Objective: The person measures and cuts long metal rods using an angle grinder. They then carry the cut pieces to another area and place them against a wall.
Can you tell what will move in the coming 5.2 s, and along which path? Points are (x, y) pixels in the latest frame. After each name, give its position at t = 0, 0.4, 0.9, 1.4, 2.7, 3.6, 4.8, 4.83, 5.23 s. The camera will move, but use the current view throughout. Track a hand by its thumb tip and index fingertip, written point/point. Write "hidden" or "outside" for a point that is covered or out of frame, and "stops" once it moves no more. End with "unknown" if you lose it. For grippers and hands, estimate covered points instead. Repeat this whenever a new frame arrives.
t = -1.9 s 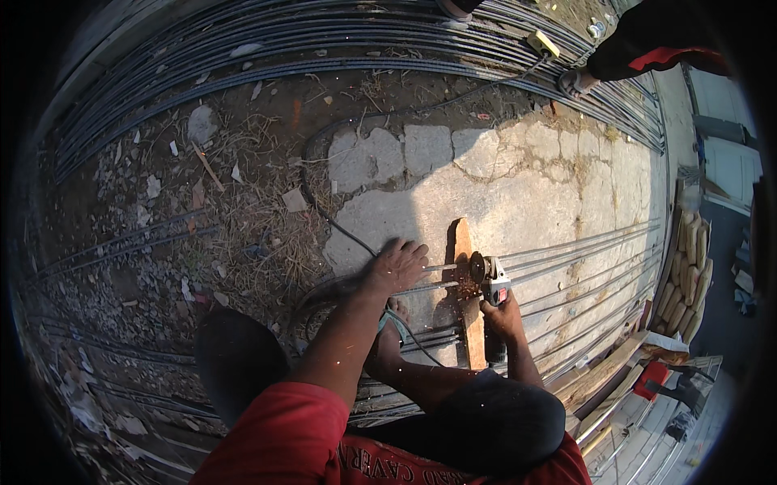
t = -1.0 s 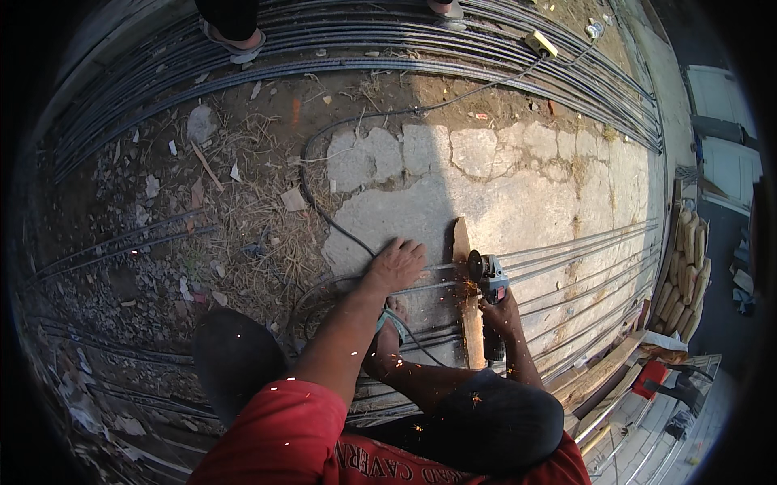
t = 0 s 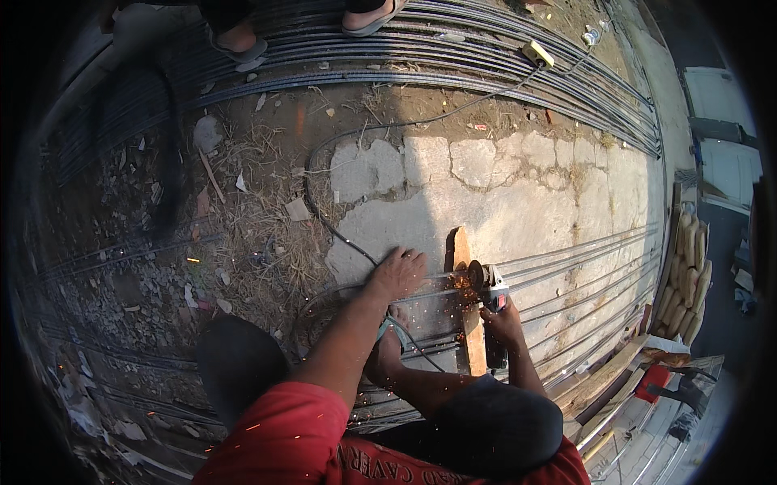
angle grinder: (492, 290) (614, 385) (596, 432) (521, 423) (572, 434) stops
straight cut steel rod: (583, 244) (583, 244) (583, 244) (583, 244) (583, 244) (604, 268) (589, 247) (591, 250) (579, 202)
straight cut steel rod: (583, 252) (583, 252) (583, 252) (583, 252) (583, 252) (583, 252) (583, 252) (583, 252) (568, 260)
U-shaped bent steel rod: (182, 242) hidden hidden hidden (205, 298) stops
left hand: (427, 281)/(420, 270) (440, 287)/(432, 269) (457, 368)/(469, 342) (261, 247)/(257, 240) (259, 331)/(238, 324) (340, 295)/(322, 302) (306, 280)/(294, 290) (307, 282)/(296, 291) (351, 304)/(339, 298)
right hand: (487, 309)/(494, 298) (515, 304)/(492, 296) (492, 348)/(505, 347) (471, 401)/(478, 408) (427, 302)/(436, 288) (501, 304)/(521, 296) (508, 255)/(507, 264) (511, 256)/(510, 264) (483, 266)/(488, 276)

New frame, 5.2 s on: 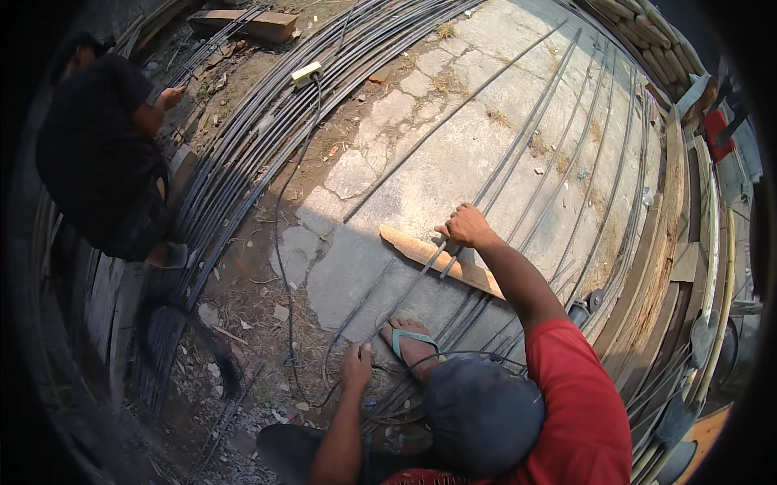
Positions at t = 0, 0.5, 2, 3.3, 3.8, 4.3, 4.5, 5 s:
straight cut steel rod: (516, 145) (512, 157) (510, 197) (514, 132) (552, 156) (502, 153) (549, 122) (563, 166)
left hand: (367, 345)/(362, 347) (369, 342)/(358, 358) (352, 442)/(339, 444) (309, 395)/(303, 392) (339, 414)/(332, 425) (281, 420)/(291, 418) (275, 431)/(287, 429) (266, 443)/(276, 452)
right hand: (438, 231)/(457, 232) (441, 233)/(457, 241) (483, 207)/(498, 231) (493, 122)/(484, 131) (541, 144)/(536, 143) (512, 131)/(504, 134) (566, 79)/(558, 87) (578, 118)/(579, 126)

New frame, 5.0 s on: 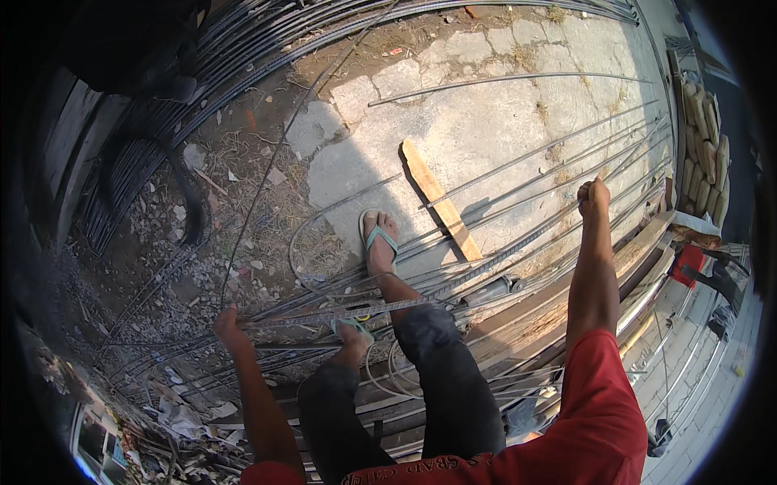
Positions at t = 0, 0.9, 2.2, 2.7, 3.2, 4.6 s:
straight cut steel rod: (565, 212) (577, 313) (609, 389) (608, 451) outside outside
left hand: (230, 307)/(237, 316) (280, 367)/(287, 367) (314, 361)/(303, 375) (292, 429)/(294, 421) (264, 447)/(269, 437) (283, 477)/(286, 466)
right hand: (597, 174)/(593, 181) (642, 289)/(624, 289) (706, 346)/(682, 366) (672, 459)/(657, 466) unknown

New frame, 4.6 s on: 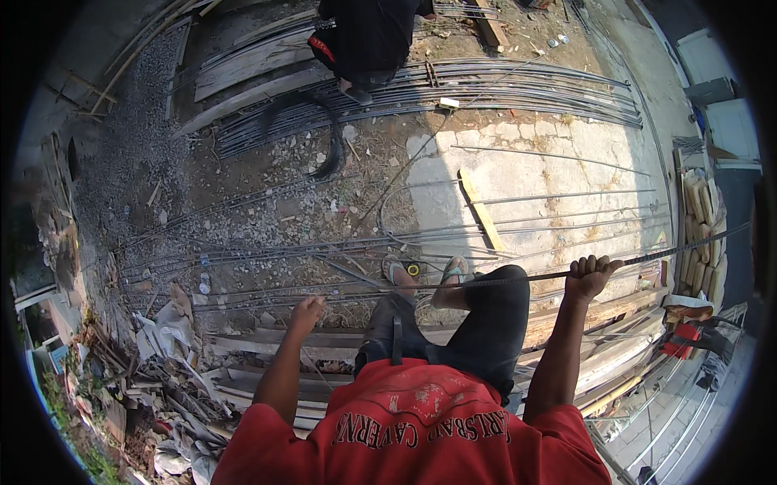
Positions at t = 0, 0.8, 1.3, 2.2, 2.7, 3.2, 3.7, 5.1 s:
straight cut steel rod: (567, 274) (616, 281) (623, 266) (575, 204) (556, 277) (672, 232) (661, 231) (559, 186)
left hand: (319, 299)/(322, 302) (482, 324)/(471, 305) (583, 265)/(573, 263) (343, 156)/(328, 155) (374, 144)/(368, 161) (463, 263)/(449, 261) (424, 234)/(415, 221) (545, 182)/(546, 181)
right hand: (623, 262)/(601, 272) (629, 250)/(606, 266) (668, 245)/(653, 251) (705, 248)/(686, 255) (624, 325)/(602, 314) (695, 251)/(678, 248) (682, 239)/(668, 237) (609, 193)/(607, 194)

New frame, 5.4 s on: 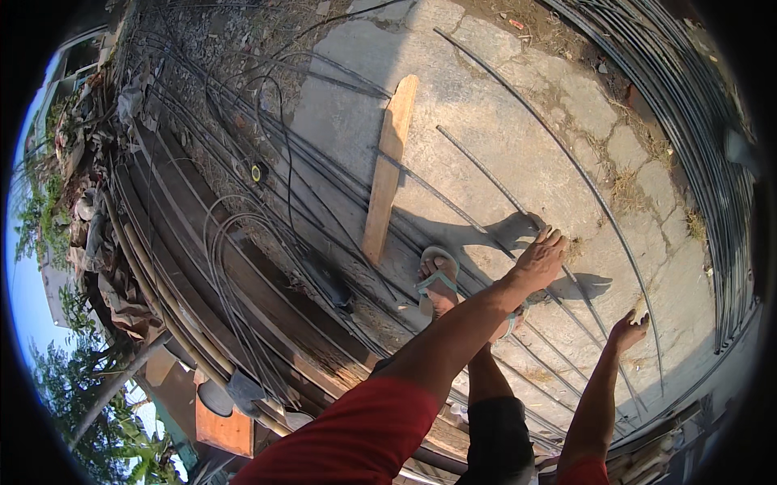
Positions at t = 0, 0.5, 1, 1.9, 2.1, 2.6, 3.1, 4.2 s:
U-shaped bent steel rod: (310, 56) (317, 61) (284, 65) (108, 292) (103, 344) outside outside hidden
U-shaped bent steel rod: (306, 72) (321, 69) (290, 67) (123, 286) (108, 331) outside outside outside
left hand: (556, 263)/(560, 254) (374, 240)/(365, 239) (362, 231)/(360, 227) (148, 288)/(179, 281) (177, 345)/(204, 346) outside outside outside
right hand: (634, 311)/(648, 315) (402, 91)/(408, 66) (375, 73)/(379, 59) (205, 362)/(217, 363) (225, 449)/(226, 433) outside outside/(286, 479) outside

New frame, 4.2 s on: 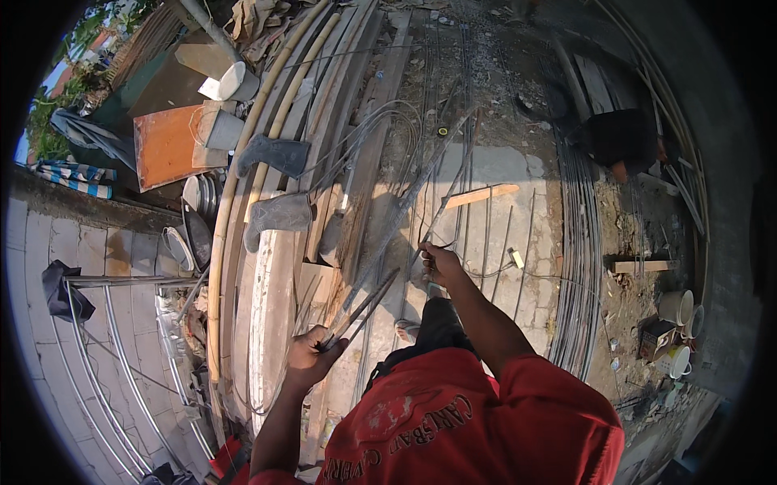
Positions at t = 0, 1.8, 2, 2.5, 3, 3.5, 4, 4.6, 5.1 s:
U-shaped bent steel rod: (395, 230) (160, 393) (156, 394) (247, 418) (265, 412) (246, 416) (251, 409) (251, 409) hidden
U-shaped bent steel rod: (455, 182) (210, 264) (213, 262) (217, 281) (215, 315) (240, 374) (259, 393) (259, 393) hidden
left hand: (344, 344)/(333, 345) (243, 373)/(252, 372) (232, 382)/(246, 373) (264, 365)/(265, 358) (281, 354)/(287, 342) (278, 393)/(277, 388) (286, 396)/(289, 396) (347, 409)/(351, 407) (389, 408)/(381, 398)
right hand: (428, 243)/(419, 247) (256, 236)/(274, 236) (236, 250)/(255, 246) (210, 266)/(224, 255) (190, 309)/(197, 297) (211, 356)/(209, 356) (334, 356)/(332, 346) (420, 408)/(435, 401) (476, 432)/(479, 431)

